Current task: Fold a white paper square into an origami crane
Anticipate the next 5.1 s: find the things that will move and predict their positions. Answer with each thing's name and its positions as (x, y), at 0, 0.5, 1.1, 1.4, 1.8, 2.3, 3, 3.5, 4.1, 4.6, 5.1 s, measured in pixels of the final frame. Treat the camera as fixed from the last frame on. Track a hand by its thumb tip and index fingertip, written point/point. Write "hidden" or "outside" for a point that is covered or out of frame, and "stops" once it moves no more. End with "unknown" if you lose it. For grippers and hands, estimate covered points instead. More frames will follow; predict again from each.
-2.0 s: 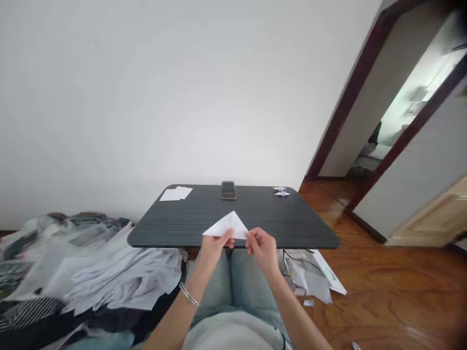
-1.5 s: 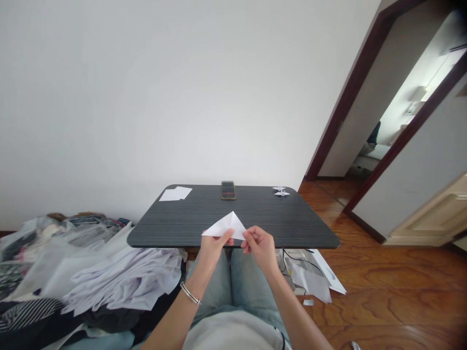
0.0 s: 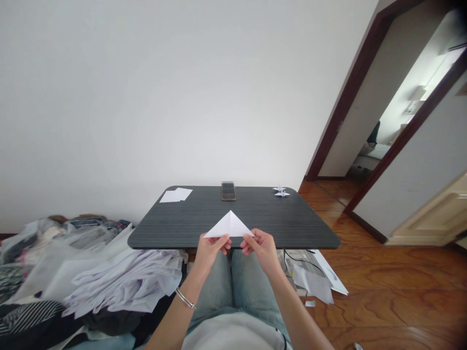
white paper square: (230, 227) (235, 223) (242, 225) (244, 226) (245, 230) (248, 229) (237, 220) (240, 225) (236, 221) (239, 224) (246, 220)
left hand: (230, 235)/(229, 237) (226, 229)/(225, 233) (232, 232)/(231, 239) (232, 235)/(229, 240) (240, 244)/(236, 252) (241, 244)/(235, 252) (238, 237)/(235, 244) (242, 242)/(238, 248) (237, 239)/(235, 245) (239, 242)/(235, 250) (231, 240)/(232, 238)
right hand: (244, 233)/(246, 242) (246, 229)/(245, 233) (240, 229)/(240, 233) (242, 229)/(241, 231) (241, 229)/(240, 232) (246, 226)/(243, 235) (239, 233)/(239, 240) (257, 218)/(256, 224) (267, 214)/(264, 210) (255, 218)/(254, 222) (266, 213)/(264, 218)

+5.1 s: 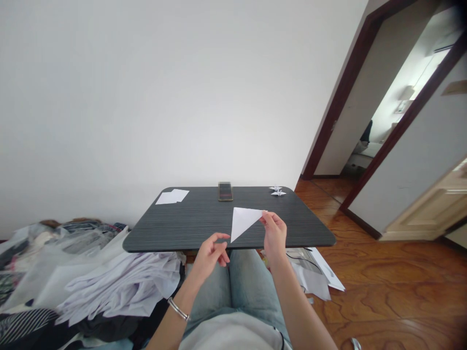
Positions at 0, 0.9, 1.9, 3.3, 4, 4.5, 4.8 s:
white paper square: (244, 220) (234, 222) (239, 219) (230, 229) (243, 219) (234, 222) (233, 221)
left hand: (229, 240)/(230, 238) (236, 236)/(233, 241) (233, 240)/(228, 249) (236, 238)/(233, 246) (231, 242)/(228, 249) (230, 232)/(233, 234) (224, 229)/(229, 225)
right hand: (264, 212)/(262, 217) (263, 213)/(260, 211) (248, 221)/(251, 227) (255, 214)/(255, 221) (256, 215)/(259, 227) (245, 220)/(241, 223) (244, 219)/(238, 217)

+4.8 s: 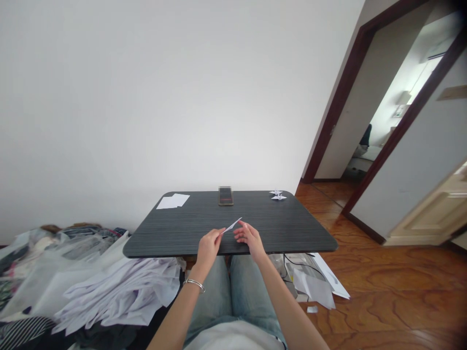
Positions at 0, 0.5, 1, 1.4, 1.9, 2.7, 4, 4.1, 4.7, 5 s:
left hand: (224, 234)/(228, 230) (229, 234)/(233, 230) (231, 236)/(230, 229) (230, 235)/(228, 226) (224, 229)/(226, 234) (222, 228)/(225, 228) (223, 232)/(216, 214) (223, 232)/(216, 214) (222, 231)/(219, 216) (224, 237)/(223, 228)
right hand: (243, 224)/(238, 222) (238, 225)/(236, 219) (239, 227)/(236, 218) (237, 230)/(235, 218) (236, 230)/(236, 220) (235, 231)/(235, 236) (239, 230)/(240, 220) (239, 230)/(241, 218) (243, 228)/(243, 220) (247, 228)/(247, 223)

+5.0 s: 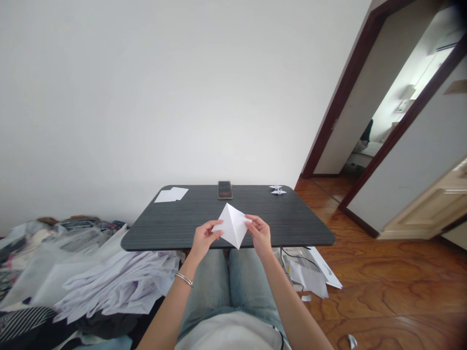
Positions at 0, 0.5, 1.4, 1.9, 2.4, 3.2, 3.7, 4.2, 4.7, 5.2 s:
white paper square: (233, 226) (234, 222) (234, 225) (234, 233) (234, 236) (234, 223) (234, 225) stops
left hand: (223, 232)/(223, 223) (218, 229)/(219, 228) (214, 228)/(223, 220) (225, 237)/(229, 233) (224, 237)/(228, 235) (223, 231)/(224, 236) (224, 228)/(214, 238) (234, 229)/(224, 216) (230, 227)/(219, 215) (229, 226)/(219, 220)
right hand: (246, 223)/(246, 218) (253, 221)/(252, 220) (244, 231)/(239, 228) (241, 237)/(241, 233) (242, 237)/(242, 236) (247, 228)/(245, 235) (245, 226)/(247, 237) (244, 226)/(248, 238) (245, 226)/(253, 225) (248, 223)/(246, 228)

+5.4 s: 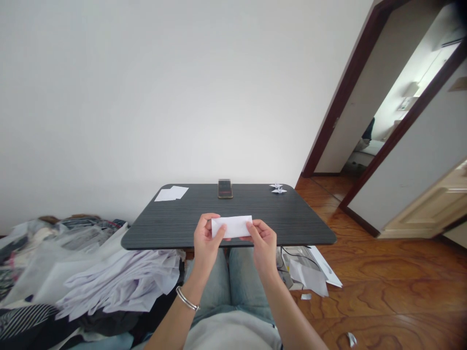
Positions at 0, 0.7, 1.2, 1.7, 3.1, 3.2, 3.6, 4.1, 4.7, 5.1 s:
left hand: (228, 225)/(219, 218) (229, 225)/(221, 218) (229, 223)/(221, 216) (235, 230)/(222, 212) (238, 230)/(223, 207) (236, 229)/(223, 210) (231, 225)/(231, 221) stops
right hand: (248, 222)/(246, 226) (250, 223)/(248, 227) (240, 229)/(240, 231) (239, 230)/(241, 234) (241, 233)/(243, 228) (241, 232)/(243, 228) (245, 227)/(243, 227) (246, 226)/(245, 231) (239, 228)/(241, 225) (239, 228)/(241, 225)

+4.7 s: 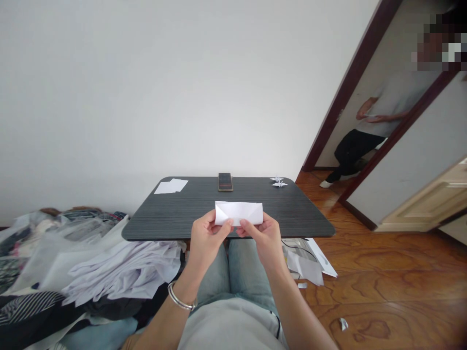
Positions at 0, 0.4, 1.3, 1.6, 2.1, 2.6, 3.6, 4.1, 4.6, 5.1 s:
left hand: (233, 220)/(233, 214) (234, 220)/(233, 215) (233, 219)/(231, 214) (234, 219)/(231, 216) (237, 221)/(223, 215) (237, 219)/(222, 212) (235, 219)/(210, 194) (234, 219)/(218, 198) (236, 221)/(216, 195) (236, 219)/(216, 194)
right hand: (240, 219)/(241, 216) (240, 219)/(241, 216) (240, 220)/(241, 215) (237, 221)/(243, 212) (242, 217)/(248, 215) (243, 217)/(252, 212) (248, 214)/(248, 215) (249, 213)/(249, 218) (250, 212)/(250, 220) (245, 215)/(243, 226)

